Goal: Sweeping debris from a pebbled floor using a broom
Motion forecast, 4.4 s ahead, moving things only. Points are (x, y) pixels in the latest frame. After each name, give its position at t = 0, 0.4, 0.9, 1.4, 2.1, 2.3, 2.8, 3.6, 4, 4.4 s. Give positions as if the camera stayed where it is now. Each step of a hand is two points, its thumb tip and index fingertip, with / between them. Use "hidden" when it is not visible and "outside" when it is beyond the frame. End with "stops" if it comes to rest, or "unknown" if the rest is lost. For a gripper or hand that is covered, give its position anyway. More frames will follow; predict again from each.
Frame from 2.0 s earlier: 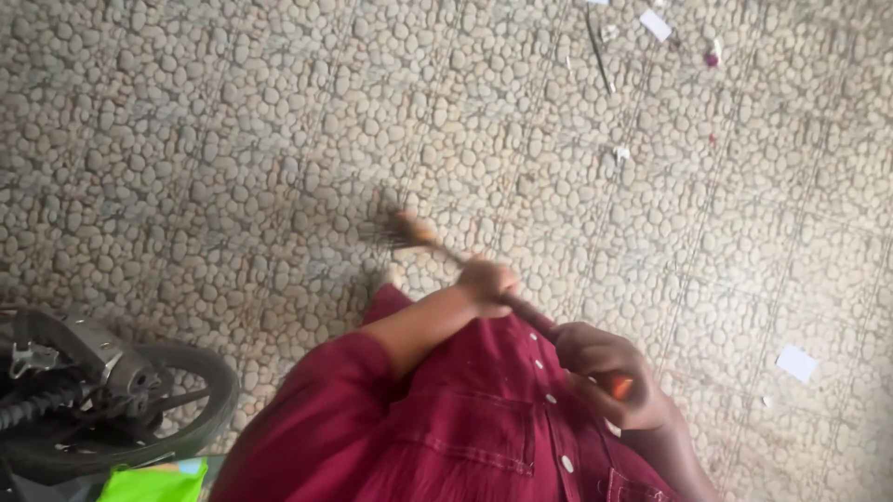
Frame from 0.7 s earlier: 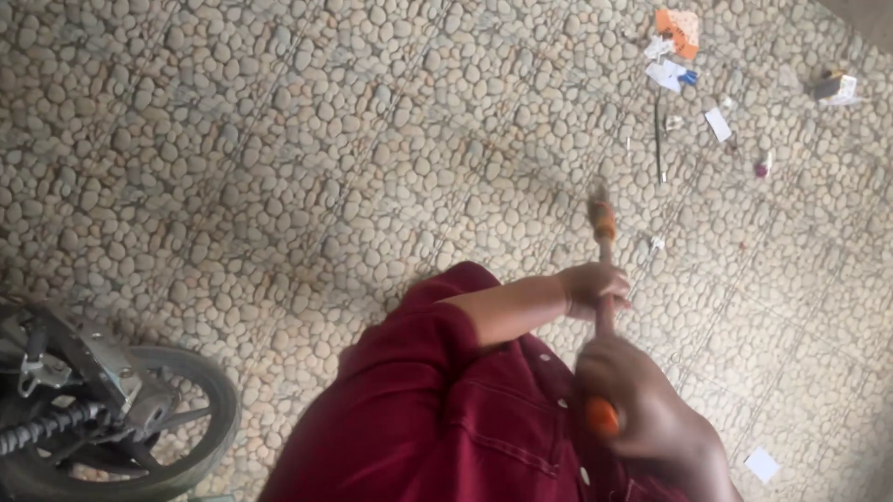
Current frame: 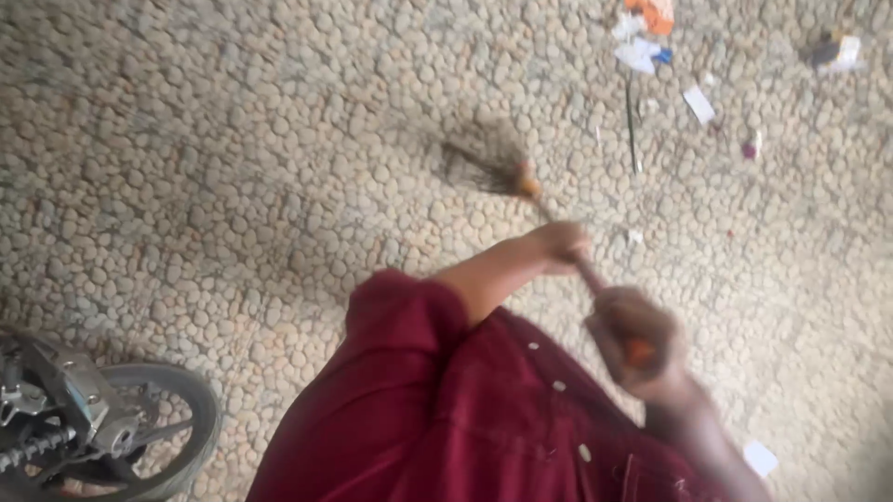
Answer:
broom with red handle: (561, 240) (625, 254) (650, 236) (559, 93) (651, 29) outside (650, 13) (792, 33) outside outside
left hand: (585, 266)/(577, 265) (630, 282)/(610, 282) (646, 265)/(645, 265) (561, 177)/(553, 166) (661, 112)/(645, 117) (601, 75)/(596, 74) (656, 90)/(645, 94) (754, 115)/(741, 119) (818, 32)/(773, 39) (637, 36)/(632, 24)
right hand: (589, 326)/(597, 335) (698, 423)/(731, 435) (659, 315)/(687, 337) (721, 131)/(736, 160) (610, 44)/(640, 57) outside outside/(740, 3) (887, 22)/outside outside outside

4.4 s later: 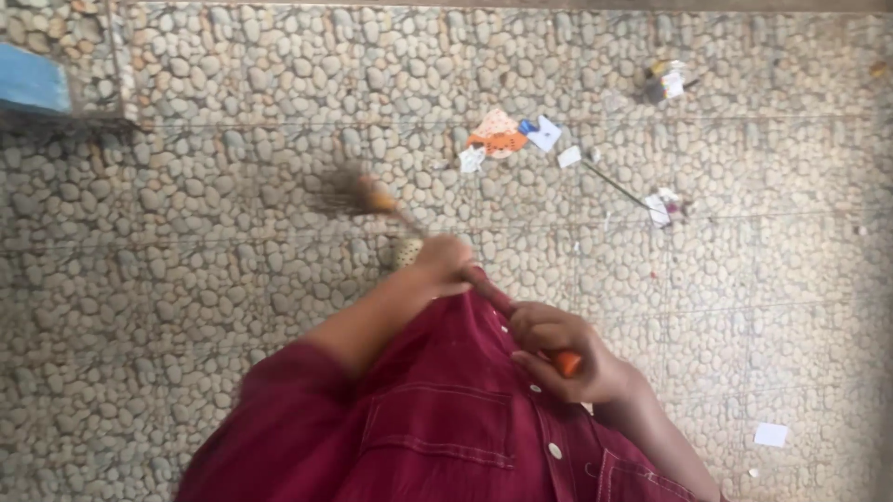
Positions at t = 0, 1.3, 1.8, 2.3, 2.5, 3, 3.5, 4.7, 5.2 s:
broom with red handle: (444, 254) (558, 247) (372, 223) (481, 141) (396, 138) (599, 89) (550, 34) (652, 3) (500, 113)
left hand: (478, 290)/(468, 277) (579, 267)/(557, 267) (422, 248)/(410, 242) (519, 187)/(513, 187) (445, 187)/(434, 180) (602, 145)/(596, 150) (544, 127)/(532, 122) (627, 94)/(615, 88) (485, 177)/(462, 172)
right hand: (519, 358)/(543, 368) (533, 401)/(574, 407) (413, 290)/(452, 289) (494, 260)/(534, 257) (493, 173)/(491, 180) (642, 113)/(672, 122) outside/(748, 39) outside (616, 95)/(598, 137)

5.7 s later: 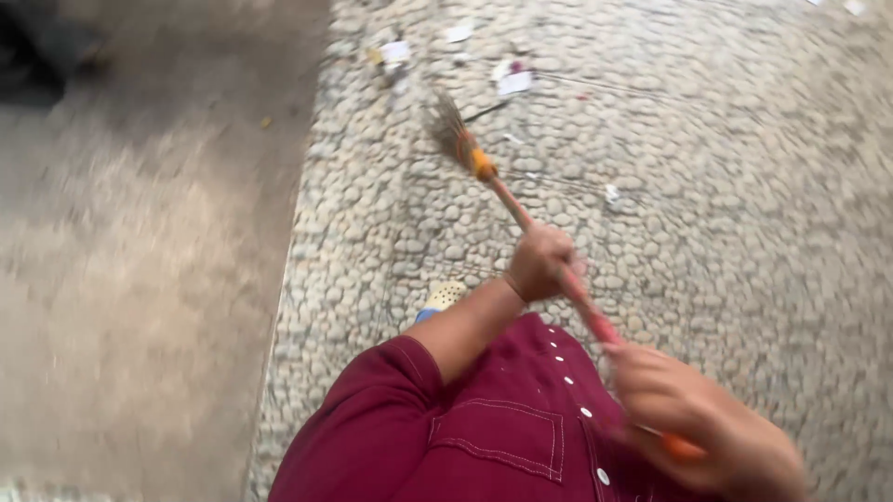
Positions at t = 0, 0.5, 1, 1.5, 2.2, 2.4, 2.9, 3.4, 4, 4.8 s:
broom with red handle: (547, 257) (642, 397) (631, 355) (663, 421) (812, 435) (748, 341) outside (829, 331) outside outside
left hand: (586, 265)/(563, 268) (621, 428)/(618, 407) (600, 399)/(598, 380) (634, 453)/(619, 425) (747, 470)/(738, 447) (697, 377)/(688, 364) (838, 448)/(838, 429) (759, 370)/(746, 354) (836, 471)/(832, 456) outside/(890, 458)
right hand: (620, 428)/(645, 434) (598, 431)/(620, 459) outside outside (840, 482)/(821, 497) (852, 437)/(818, 438) outside outside outside outside

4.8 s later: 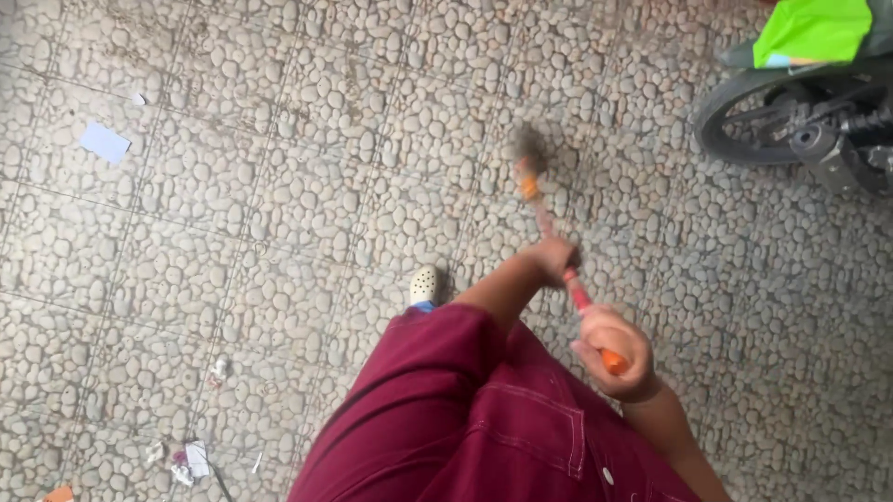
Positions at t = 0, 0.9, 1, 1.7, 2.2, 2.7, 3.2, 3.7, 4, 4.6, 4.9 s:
broom with red handle: (555, 251) (466, 175) (448, 189) (663, 68) (562, 96) (585, 11) outside outside outside outside outside
left hand: (580, 279)/(566, 274) (515, 199)/(501, 199) (493, 214)/(482, 216) (662, 123)/(648, 120) (572, 138)/(558, 143) (614, 67)/(597, 71) outside/(482, 18) (493, 11)/(478, 32) (477, 2)/(457, 19) outside outside
right hand: (575, 346)/(591, 349) (506, 214)/(529, 223) (516, 204)/(539, 216) (716, 130)/(728, 85) (748, 57)/(747, 71) outside outside outside outside outside outside

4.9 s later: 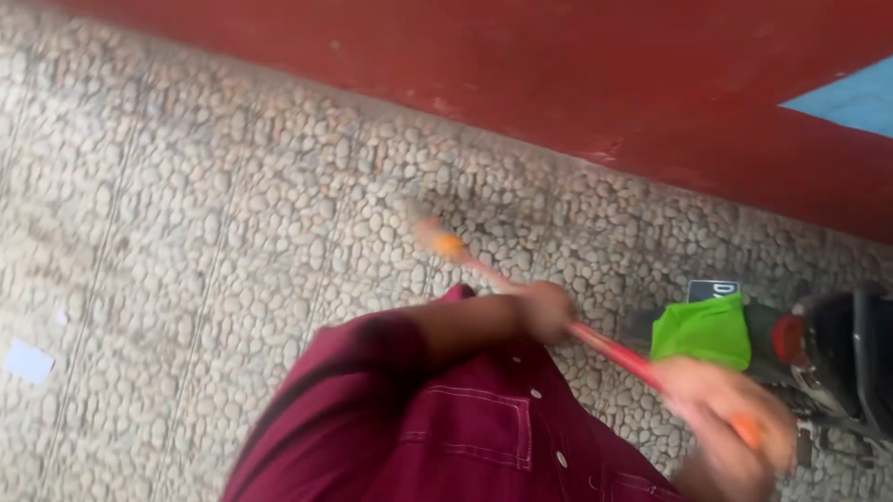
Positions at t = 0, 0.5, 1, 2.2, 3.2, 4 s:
broom with red handle: (541, 308) (509, 238) (338, 246) (150, 194) (142, 81) (41, 49)
left hand: (568, 339)/(558, 330) (537, 271)/(524, 264) (405, 242)/(397, 243) (256, 168)/(252, 170) (251, 83)/(247, 90) (171, 53)/(171, 62)
right hand: (671, 406)/(676, 416) (525, 322)/(543, 328) (431, 269)/(429, 267) (93, 262)/(109, 246) (52, 42)/(74, 23) outside

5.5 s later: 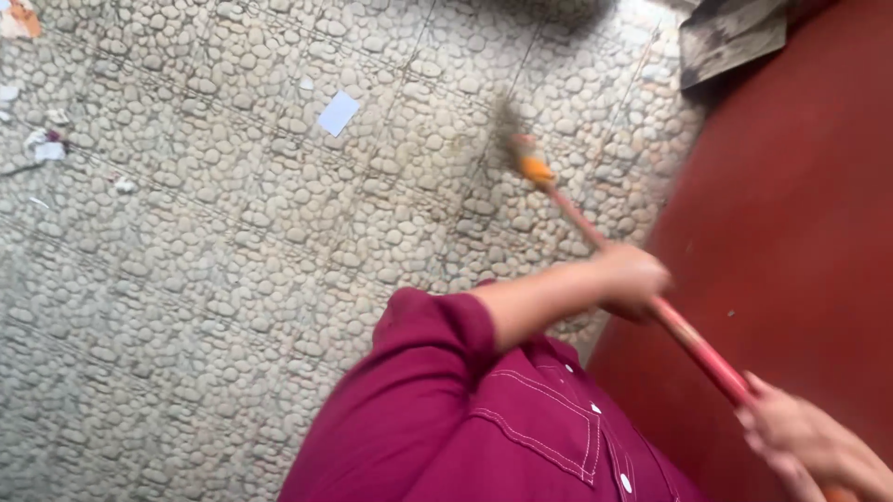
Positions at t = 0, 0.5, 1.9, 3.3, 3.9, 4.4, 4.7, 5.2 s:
broom with red handle: (628, 276) (605, 268) (572, 128) outside (579, 65) (434, 64) (466, 52) outside
left hand: (648, 309)/(643, 301) (603, 301)/(600, 292) (605, 184)/(580, 182) (742, 45)/(734, 46) (615, 72)/(604, 82) (452, 46)/(460, 65) (495, 22)/(502, 49) outside/(509, 12)
right hand: (769, 458)/(753, 449) (708, 370)/(723, 379) (682, 146)/(676, 153) outside outside (529, 51)/(551, 27) outside outside

